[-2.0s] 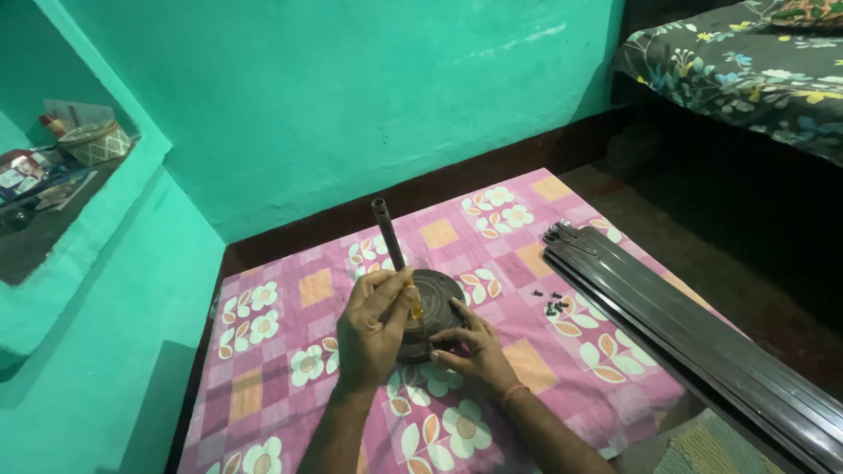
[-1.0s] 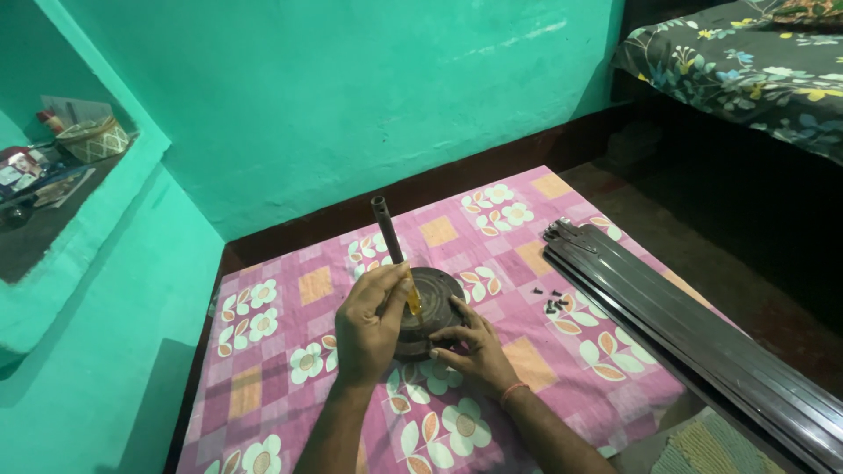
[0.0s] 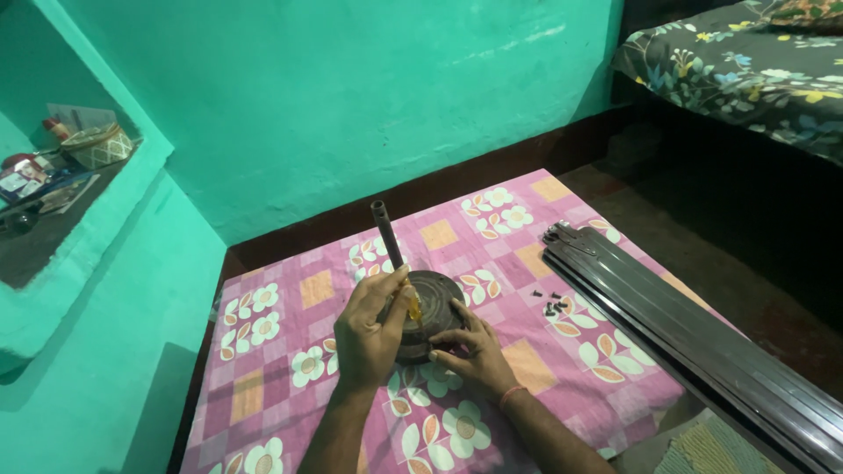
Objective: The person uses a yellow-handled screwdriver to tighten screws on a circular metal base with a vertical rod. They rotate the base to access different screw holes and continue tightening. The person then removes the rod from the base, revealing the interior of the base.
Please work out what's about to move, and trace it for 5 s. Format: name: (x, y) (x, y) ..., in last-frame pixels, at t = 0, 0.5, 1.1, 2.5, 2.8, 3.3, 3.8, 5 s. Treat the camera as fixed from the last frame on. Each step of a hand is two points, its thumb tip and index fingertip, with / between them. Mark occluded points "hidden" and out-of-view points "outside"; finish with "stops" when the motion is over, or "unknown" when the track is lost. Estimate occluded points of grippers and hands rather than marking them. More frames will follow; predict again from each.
yellow-handled screwdriver: (414, 305) (412, 302) (410, 304) (415, 301) (417, 299) (410, 304) (376, 311) (369, 319)
left hand: (409, 292)/(406, 269) (406, 294)/(401, 269) (407, 293)/(399, 270) (407, 296)/(399, 271) (406, 296)/(398, 273) (403, 303)/(393, 281) (367, 308)/(354, 285) (358, 315)/(348, 291)
right hand: (433, 359)/(433, 341) (437, 358)/(435, 340) (435, 358)/(433, 340) (441, 346)/(443, 340) (513, 339)/(515, 331) (537, 349)/(536, 344) (502, 333)/(502, 325) (451, 337)/(454, 353)

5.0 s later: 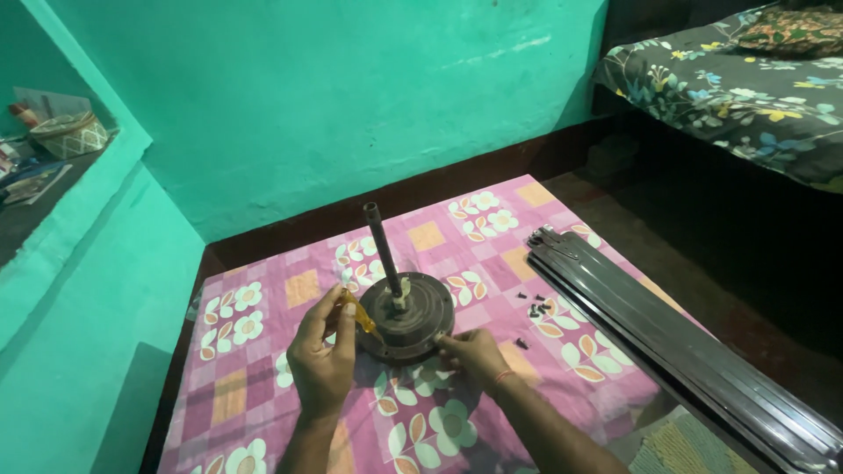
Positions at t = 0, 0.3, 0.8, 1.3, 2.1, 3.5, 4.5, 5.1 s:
yellow-handled screwdriver: (361, 316) (390, 297) (406, 281) (430, 269) (434, 270) (447, 271) stops
round metal base with vertical rod: (407, 317) (412, 317) (417, 318) (427, 318) (433, 316) (429, 324) stops
left hand: (350, 312)/(340, 289) (376, 295)/(366, 271) (394, 277)/(385, 255) (423, 261)/(415, 242) (425, 259)/(419, 240) (448, 257)/(444, 239) (446, 254)/(443, 231) (452, 257)/(451, 231)
right hand: (438, 336)/(442, 352) (432, 344)/(438, 363) (452, 323)/(451, 331) (447, 326)/(446, 307) stops

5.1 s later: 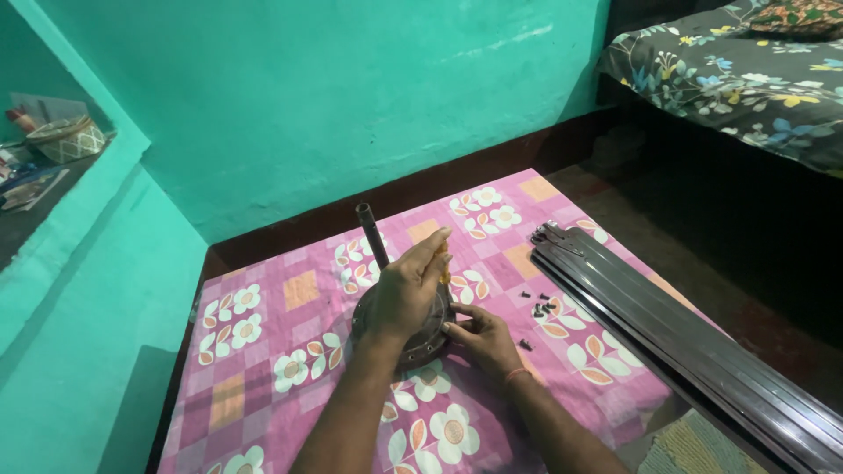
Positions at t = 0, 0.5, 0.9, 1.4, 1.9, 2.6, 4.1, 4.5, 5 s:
yellow-handled screwdriver: (444, 274) (441, 271) (442, 271) (447, 273) (446, 272) (441, 259) stops
round metal base with vertical rod: (421, 328) (421, 327) (420, 326) (421, 331) (410, 326) (408, 321) (418, 333) (409, 328) (384, 321)

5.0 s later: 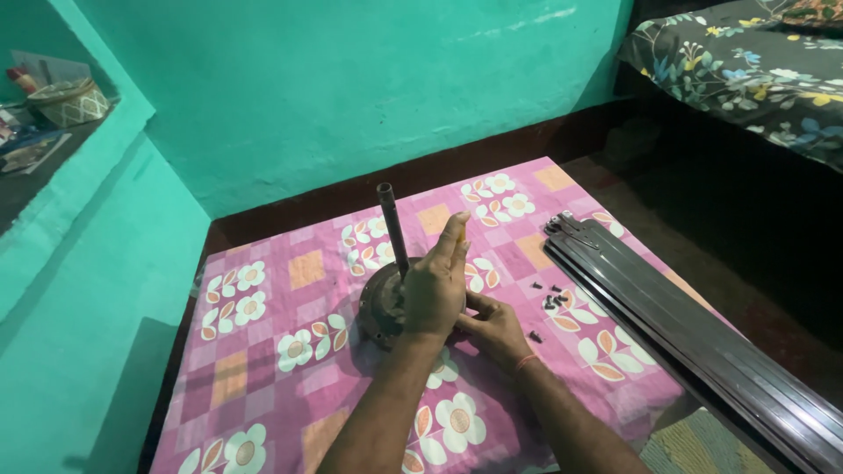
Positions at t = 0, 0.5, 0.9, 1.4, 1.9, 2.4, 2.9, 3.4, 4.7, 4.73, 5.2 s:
yellow-handled screwdriver: (456, 243) (455, 246) (446, 240) (447, 240) (459, 236) (455, 266) (451, 265) hidden (441, 266) (441, 266) (454, 269)
round metal base with vertical rod: (394, 305) (411, 310) (417, 309) (423, 317) (425, 315) (422, 309) stops
left hand: (467, 241)/(463, 211) (473, 248)/(461, 220) (454, 250)/(444, 219) (456, 243)/(452, 212) (475, 242)/(462, 214) (460, 253)/(456, 238) (459, 255)/(448, 237) (467, 255)/(452, 237) (439, 257)/(431, 245) (439, 257)/(432, 245) (454, 260)/(459, 250)

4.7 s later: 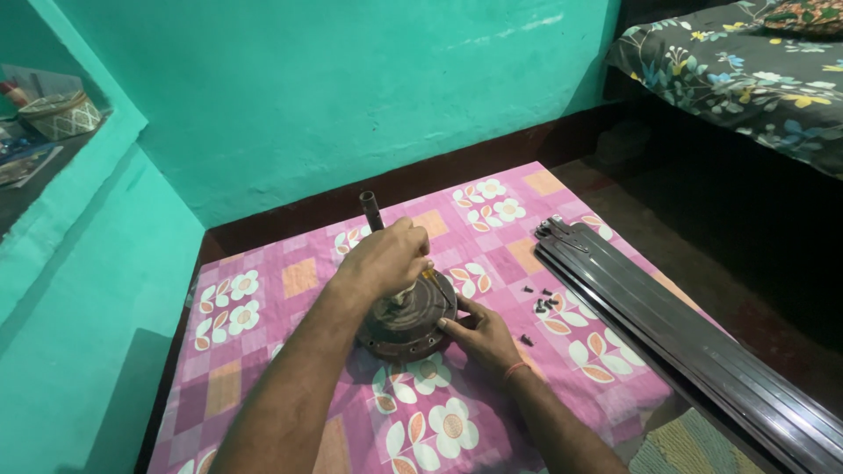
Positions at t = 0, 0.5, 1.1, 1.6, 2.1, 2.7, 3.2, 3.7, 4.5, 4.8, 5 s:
yellow-handled screwdriver: (429, 273) (442, 275) (444, 273) (441, 260) (437, 247) (439, 261) stops
left hand: (428, 264)/(421, 252) (442, 266)/(448, 256) (447, 267)/(446, 251) (458, 254)/(456, 245) (444, 247)/(436, 219) stops
right hand: (442, 322)/(447, 294) (443, 323)/(443, 293) (443, 324)/(441, 297) (443, 323)/(444, 294) (449, 315)/(455, 291) (458, 312)/(451, 301) stops

